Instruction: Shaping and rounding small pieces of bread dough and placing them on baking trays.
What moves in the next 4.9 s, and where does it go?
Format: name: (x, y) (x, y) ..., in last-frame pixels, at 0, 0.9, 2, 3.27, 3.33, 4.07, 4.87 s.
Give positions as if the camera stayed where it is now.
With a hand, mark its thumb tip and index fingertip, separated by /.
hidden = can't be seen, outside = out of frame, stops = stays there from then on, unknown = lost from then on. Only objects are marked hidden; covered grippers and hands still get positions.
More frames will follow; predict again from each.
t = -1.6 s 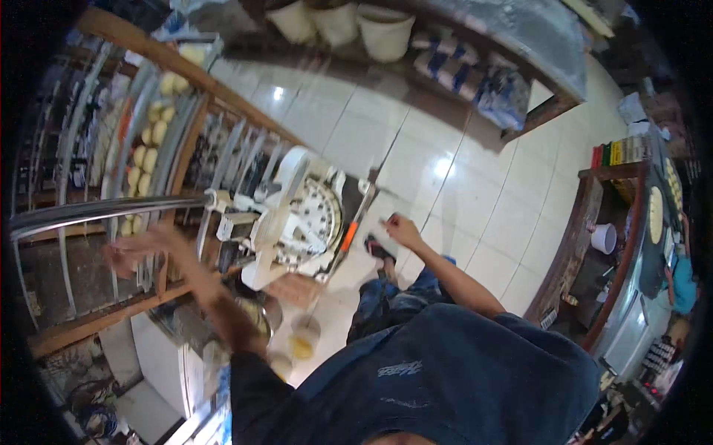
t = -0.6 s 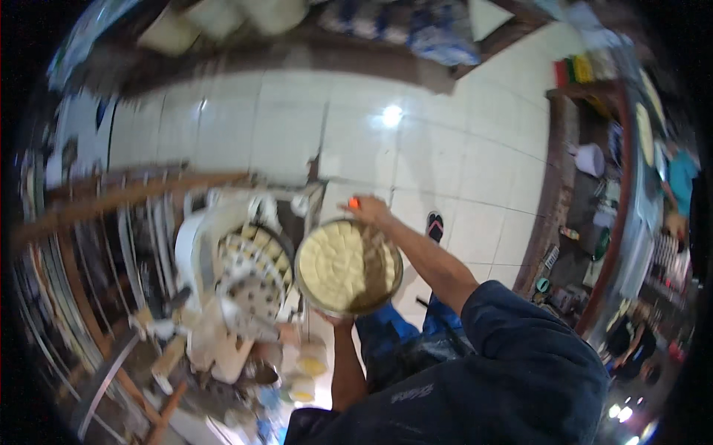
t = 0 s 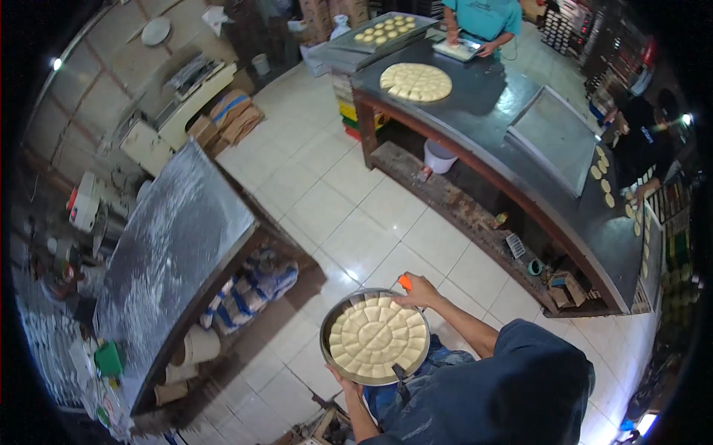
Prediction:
round metal pan with orange handle: (375, 336) (453, 31) (481, 96) (477, 86) (477, 84) (480, 60) (503, 41)
round slab of divided dough: (378, 337) (459, 62) hidden (447, 97) (446, 97) (459, 110) (480, 102)
left hand: (326, 365)/(340, 349) (409, 110)/(418, 119) (436, 135)/(449, 141) (453, 130)/(461, 132) (453, 127)/(462, 129) (480, 151)/(482, 148) (480, 146)/(482, 142)
right hand: (395, 300)/(406, 284) (481, 82)/(496, 79) (459, 145)/(461, 138) (470, 131)/(472, 127) (472, 133)/(473, 129) (485, 111)/(489, 107) (514, 89)/(524, 93)

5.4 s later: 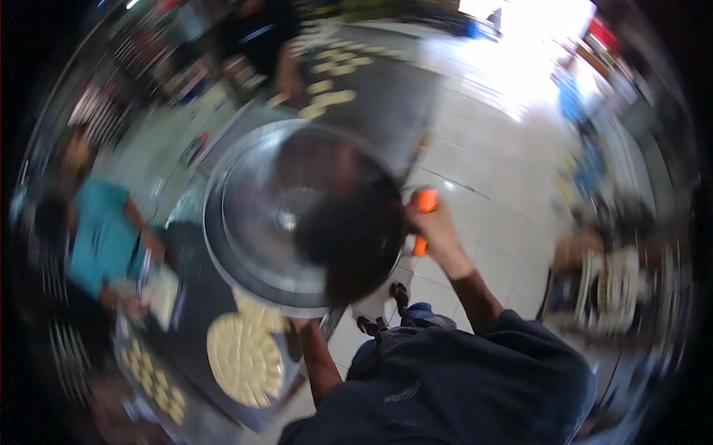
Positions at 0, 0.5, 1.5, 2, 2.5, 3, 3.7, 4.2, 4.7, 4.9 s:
round metal pan with orange handle: (304, 217) (529, 269) (564, 311) (569, 297) (575, 294) hidden hidden hidden hidden hidden
rectangular metal baking tray: (281, 152) (281, 152) (281, 152) (281, 152) (281, 152) (281, 152) (281, 152) (277, 161) (273, 164) (279, 164)
left hand: (292, 279)/(294, 277) (486, 235)/(489, 235) (559, 281)/(554, 281) (567, 267)/(551, 268) (566, 290)/(561, 293) (568, 335)/(565, 337) (440, 366)/(434, 367) (331, 361)/(329, 361) (312, 312)/(299, 325) (320, 311)/(314, 323)
right hand: (398, 204)/(411, 213) (554, 305)/(545, 317) (566, 335)/(558, 343) (564, 309)/(550, 309) (557, 330)/(550, 328) (463, 260)/(461, 254) (389, 243)/(393, 242) (324, 187)/(334, 180) (311, 182)/(321, 173) (311, 193)/(318, 185)

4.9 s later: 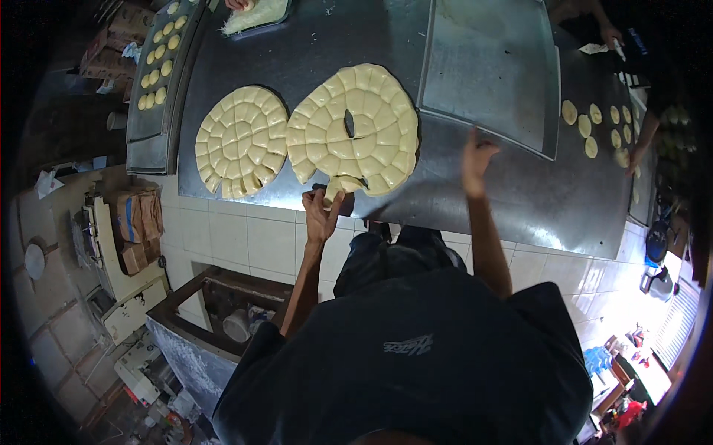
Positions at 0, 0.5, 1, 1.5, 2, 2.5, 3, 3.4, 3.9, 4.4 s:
small dough piece: hidden (414, 200) (490, 210) (489, 210) (492, 208) (498, 200) (459, 206) (446, 85) (438, 93) (438, 93)
small dough piece: (333, 191) (381, 214) (446, 201) (448, 197) (442, 190) (438, 176) (454, 188) (445, 76) (440, 74) (440, 74)
small dough piece: hidden hidden hidden hidden hidden hidden hidden hidden (387, 170) (436, 223)
small dough piece: hidden hidden (354, 182) (354, 182) (354, 182) (354, 182) (354, 182) (354, 182) (326, 206) (343, 207)
left hand: (338, 195)/(321, 192) (383, 199)/(382, 199) (461, 188)/(455, 183) (461, 192)/(457, 190) (451, 176)/(445, 173) (450, 186)/(444, 174) (443, 200)/(435, 175) (357, 205)/(346, 204) (316, 214)/(317, 211) (334, 205)/(335, 196)
right hand: (473, 133)/(485, 138) (408, 206)/(419, 192) (476, 200)/(485, 198) (488, 195)/(493, 195) (486, 198)/(492, 197) (488, 192)/(498, 189) (450, 202)/(465, 188) (433, 76)/(448, 69) (375, 197)/(370, 186) (426, 232)/(434, 213)

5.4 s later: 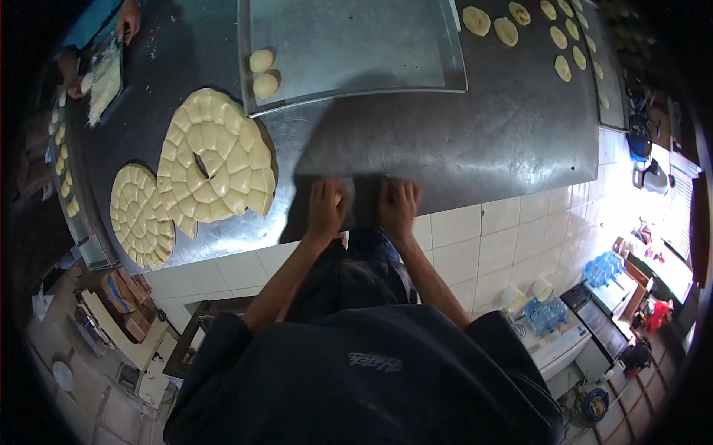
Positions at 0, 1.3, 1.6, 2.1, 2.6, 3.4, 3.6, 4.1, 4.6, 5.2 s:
small dough piece: (398, 195) (327, 142) (273, 24) (266, 27) stops
small dough piece: (332, 198) (313, 126) (271, 12) (264, 9) stops
small dough piece: hidden hidden hidden (269, 181) (355, 253) (410, 196) (414, 161) (419, 195) (396, 184) (350, 200)
small dough piece: hidden hidden hidden (261, 202) (261, 280) (322, 202) (326, 173) (305, 200) (329, 187) (335, 185)
left hand: (339, 176)/(330, 177) (273, 214)/(265, 213) (264, 231)/(257, 234) (273, 197)/(269, 199) (262, 271)/(264, 265) (337, 195)/(325, 196) (340, 165)/(330, 165) (316, 191)/(305, 189) (337, 180)/(328, 174) (333, 198)/(318, 175)
right hand: (386, 185)/(393, 177) (311, 138)/(322, 116) (261, 19)/(284, 5) (268, 187)/(291, 168) (360, 241)/(363, 240) (404, 189)/(409, 187) (408, 148)/(414, 149) (413, 179)/(419, 178) (385, 167)/(394, 167) (341, 201)/(347, 175)

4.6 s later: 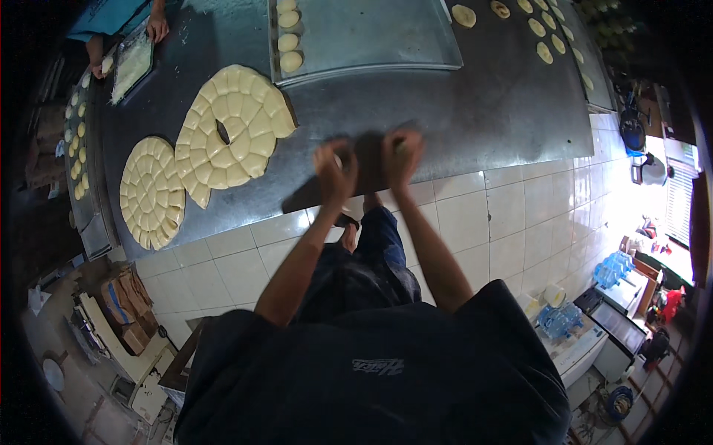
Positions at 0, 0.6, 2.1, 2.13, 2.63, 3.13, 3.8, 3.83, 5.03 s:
small dough piece: (401, 147) (360, 162) outside stops
small dough piece: (338, 161) (344, 150) outside stops
small dough piece: hidden hidden (248, 167) (252, 164) (341, 247) (410, 120) (391, 146) (395, 158) (327, 155)
small dough piece: hidden hidden (245, 185) (248, 180) (329, 239) (300, 180) (287, 206) (283, 212) (318, 155)
left hand: (345, 153)/(337, 147) (343, 164)/(328, 144) (232, 190)/(224, 210) (235, 187)/(227, 207) (317, 237)/(324, 235) (310, 172)/(296, 170) (293, 197)/(289, 199) (284, 197)/(279, 200) (307, 167)/(288, 160)
right hand: (389, 137)/(397, 137) (350, 172)/(355, 144) (256, 180)/(268, 161) (257, 175)/(271, 157) (351, 226)/(339, 223) (397, 124)/(411, 119) (401, 127)/(410, 124) (403, 134)/(412, 131) (324, 167)/(323, 141)

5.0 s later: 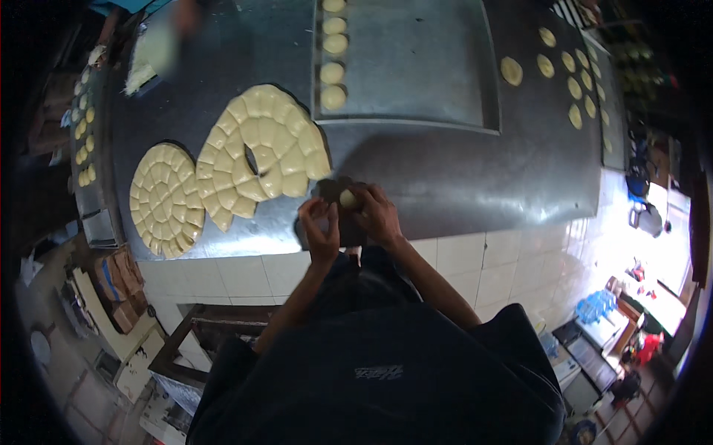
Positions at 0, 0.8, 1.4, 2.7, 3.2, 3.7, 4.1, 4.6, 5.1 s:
small dough piece: (361, 208) outside stops
small dough piece: (349, 198) outside hidden hidden hidden hidden hidden outside outside
small dough piece: hidden hidden (321, 169) (446, 203) (411, 205) (416, 222) (384, 207) outside outside
small dough piece: hidden hidden (297, 180) (324, 207) (345, 214) (343, 232) (370, 193) outside outside
left hand: (336, 209)/(318, 197) (302, 224)/(299, 227) (299, 182)/(281, 192) (340, 202)/(329, 201) (356, 201)/(344, 198) (354, 235)/(337, 218) (363, 208)/(344, 180) (335, 218)/(328, 215) (336, 224)/(329, 223)
right hand: (353, 210)/(356, 186) outside (322, 177)/(337, 163) (433, 191)/(440, 188) (411, 191)/(418, 190) (404, 225)/(423, 213) (372, 212)/(386, 189) outside outside

